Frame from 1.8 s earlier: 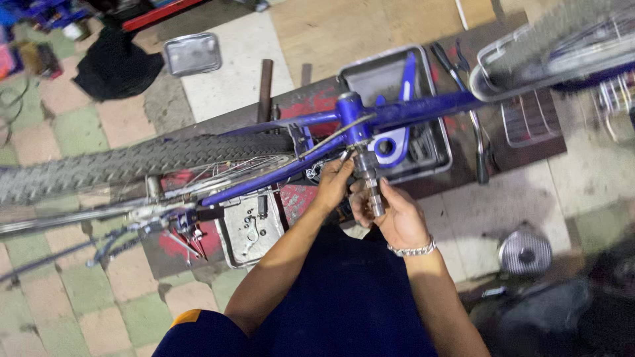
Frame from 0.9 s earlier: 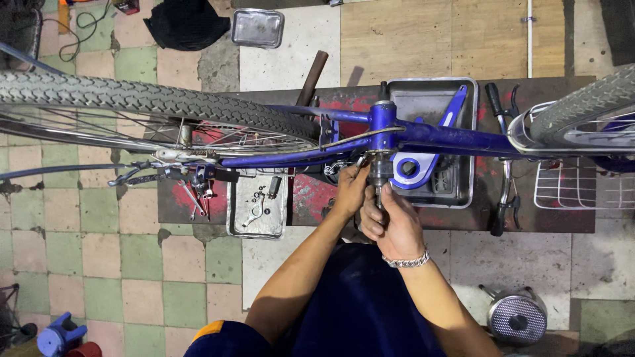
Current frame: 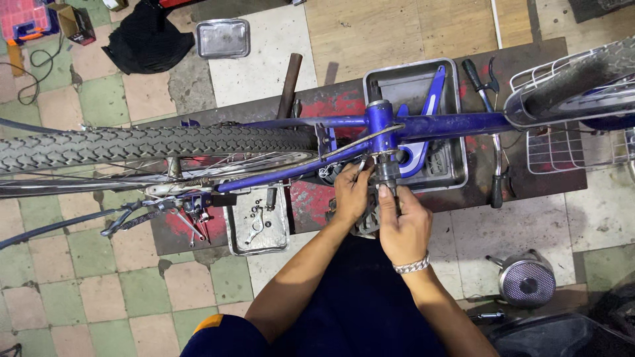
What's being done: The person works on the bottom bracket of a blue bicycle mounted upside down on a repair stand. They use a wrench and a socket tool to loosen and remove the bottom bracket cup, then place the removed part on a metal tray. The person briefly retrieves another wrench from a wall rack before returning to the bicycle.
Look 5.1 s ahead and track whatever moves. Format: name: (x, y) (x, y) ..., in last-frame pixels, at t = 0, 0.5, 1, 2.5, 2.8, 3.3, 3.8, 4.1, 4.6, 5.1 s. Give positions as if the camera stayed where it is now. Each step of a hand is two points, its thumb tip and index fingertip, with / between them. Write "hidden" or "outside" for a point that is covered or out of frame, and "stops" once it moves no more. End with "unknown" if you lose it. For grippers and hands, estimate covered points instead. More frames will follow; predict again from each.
right hand: (382, 190)/(383, 197) (395, 189)/(376, 201) (381, 189)/(384, 191) (383, 186)/(379, 199) (400, 182)/(385, 203) (396, 182)/(377, 200) (388, 186)/(373, 196) (399, 182)/(380, 202) (386, 183)/(381, 198) (395, 182)/(379, 196)

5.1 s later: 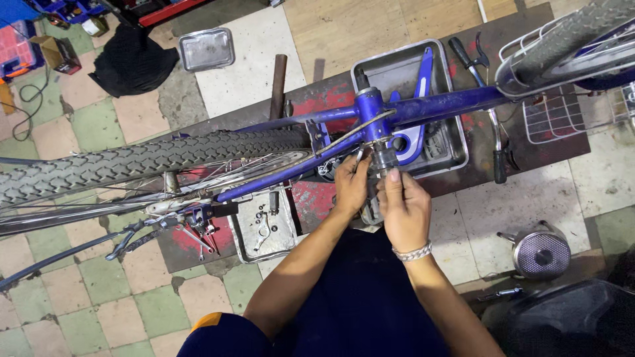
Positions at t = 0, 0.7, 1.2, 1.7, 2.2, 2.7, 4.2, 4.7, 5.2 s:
silver combination wrench: (359, 157) (444, 211) (455, 157) (457, 148) (416, 174) (456, 157) (404, 147) (404, 170) (415, 179)
crank arm with pedal: (372, 178) (357, 175) (341, 165) (351, 158) (363, 166) (343, 171) (342, 147) (345, 153) (352, 160)
left hand: (369, 158)/(371, 158) (340, 194)/(345, 173) (350, 160)/(336, 166) (362, 157)/(353, 159) (361, 156)/(357, 172) (367, 159)/(340, 168) (349, 145)/(343, 149) (351, 148)/(342, 161) (354, 157)/(350, 163)
right hand: (396, 170)/(382, 186) (432, 213)/(422, 214) (436, 165)/(440, 157) (438, 156)/(442, 147) (412, 169)/(411, 181) (421, 167)/(452, 154) (393, 137)/(405, 158) (381, 178)/(369, 184) (412, 177)/(402, 193)

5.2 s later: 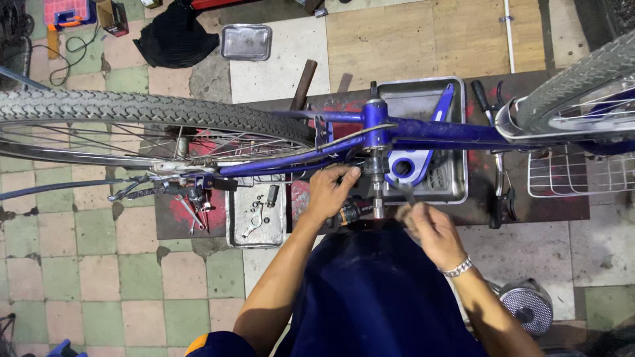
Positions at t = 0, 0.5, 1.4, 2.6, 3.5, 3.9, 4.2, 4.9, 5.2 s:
steel crank puller socket tool: (378, 186) (377, 188) (371, 197) (375, 183) (371, 189) (368, 183) (370, 191) (372, 183) (374, 182)
silver combination wrench: (413, 206) (403, 207) (440, 202) (398, 175) (396, 184) (393, 179) (399, 186) (392, 178) (396, 181)
crank arm with pedal: (356, 174) (358, 179) (340, 181) (362, 189) stops
left hand: (359, 171)/(355, 177) (382, 181)/(384, 174) (380, 190)/(358, 184) (364, 210)/(368, 204) (364, 221)/(347, 216) (377, 215)/(352, 211) (386, 222)/(356, 214) (381, 214)/(365, 213) (364, 211)/(366, 204)
right hand: (410, 203)/(398, 217) (393, 207)/(390, 220) (398, 217)/(417, 211) (381, 194)/(367, 198) (376, 209)/(356, 198) (370, 199)/(357, 186) (373, 206)/(360, 188) (369, 200)/(353, 184) (370, 201)/(357, 186)

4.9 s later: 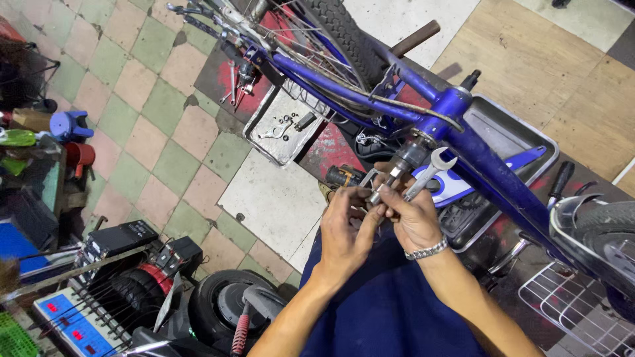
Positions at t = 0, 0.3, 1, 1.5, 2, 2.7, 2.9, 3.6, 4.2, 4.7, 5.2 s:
silver combination wrench: (415, 188) (416, 194) (418, 202) (414, 206) (411, 217) (464, 250) (468, 250) (476, 230) (389, 224) (426, 251) (461, 240)
crank arm with pedal: (381, 171) (381, 171) (381, 171) (381, 171) (381, 171) (388, 171) (379, 164) (384, 154) (384, 183) (367, 170) (369, 155)
left hand: (379, 208)/(367, 197) (368, 196)/(375, 192) (380, 217)/(365, 190) (373, 210)/(370, 187) (380, 228)/(380, 203) (402, 191)/(412, 170) (387, 182)/(379, 169) (387, 170)/(380, 155) (393, 198)/(394, 193) (368, 182)/(367, 172) (359, 157)/(353, 152)
right hand: (380, 190)/(379, 168) (380, 193)/(381, 172) (390, 191)/(391, 179) (388, 191)/(391, 178) (389, 203)/(398, 190) (435, 232)/(445, 223) (428, 229)/(441, 220) (438, 216)/(456, 213) (370, 204)/(374, 205) (415, 247)/(428, 250) (452, 241)/(471, 252)

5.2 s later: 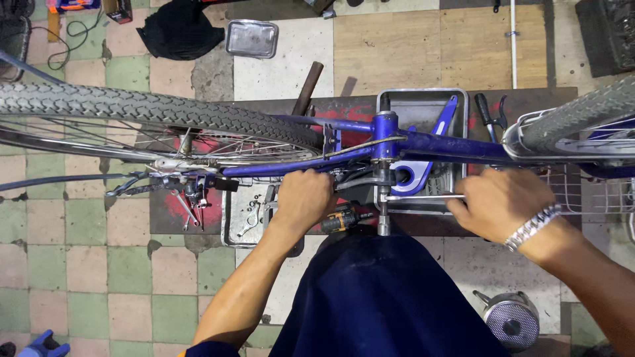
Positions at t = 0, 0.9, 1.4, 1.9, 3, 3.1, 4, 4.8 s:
silver combination wrench: (454, 198) (442, 219) (454, 211) (388, 214) (456, 220) (461, 216) (442, 214) (375, 212)
crank arm with pedal: (339, 185) (338, 192) (339, 191) (352, 197) (337, 196) (337, 196) (335, 190) (357, 194)
left hand: (330, 191)/(322, 191) (342, 203)/(329, 194) (334, 197)/(324, 195) (362, 203)/(357, 198) (327, 200)/(321, 198) (334, 205)/(322, 201) (335, 198)/(323, 193) (372, 197)/(371, 193)
right hand: (449, 204)/(468, 202) (431, 221)/(441, 221) (429, 214)/(443, 216) (363, 214)/(370, 212) (422, 226)/(433, 232) (419, 222)/(425, 218) (446, 220)/(454, 216) (362, 211)/(363, 206)

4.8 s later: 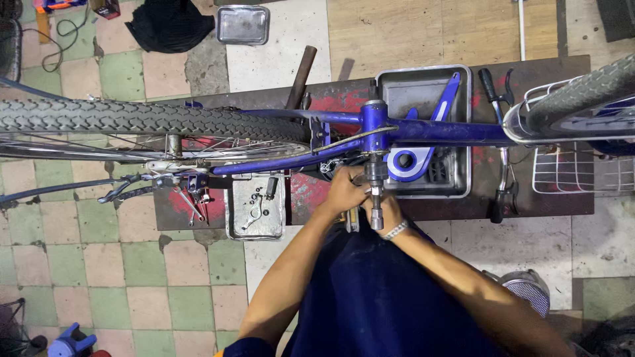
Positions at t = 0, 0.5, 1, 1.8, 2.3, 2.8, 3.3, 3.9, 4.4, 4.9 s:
silver combination wrench: (379, 196) (411, 195) (455, 189) (410, 188) (450, 188) (394, 204) (399, 201) (455, 198) (450, 215) (436, 197)
crank arm with pedal: (359, 180) (338, 179) (334, 178) (344, 175) (333, 176) (364, 190) (351, 187) (335, 184) (331, 203) (337, 192)
left hand: (376, 182)/(374, 178) (341, 183)/(331, 179) (324, 183)/(315, 178) (349, 183)/(341, 172) (327, 184)/(316, 178) (375, 193)/(369, 190) (360, 191)/(356, 184) (328, 192)/(317, 187) (324, 210)/(313, 204) (337, 199)/(331, 188)
right hand: (366, 197)/(367, 192) (409, 192)/(409, 175) (462, 182)/(481, 185) (406, 183)/(414, 187) (446, 174)/(469, 180) (380, 198)/(380, 202) (392, 200)/(395, 206) (465, 200)/(479, 198) (447, 212)/(456, 199) (426, 198)/(451, 203)

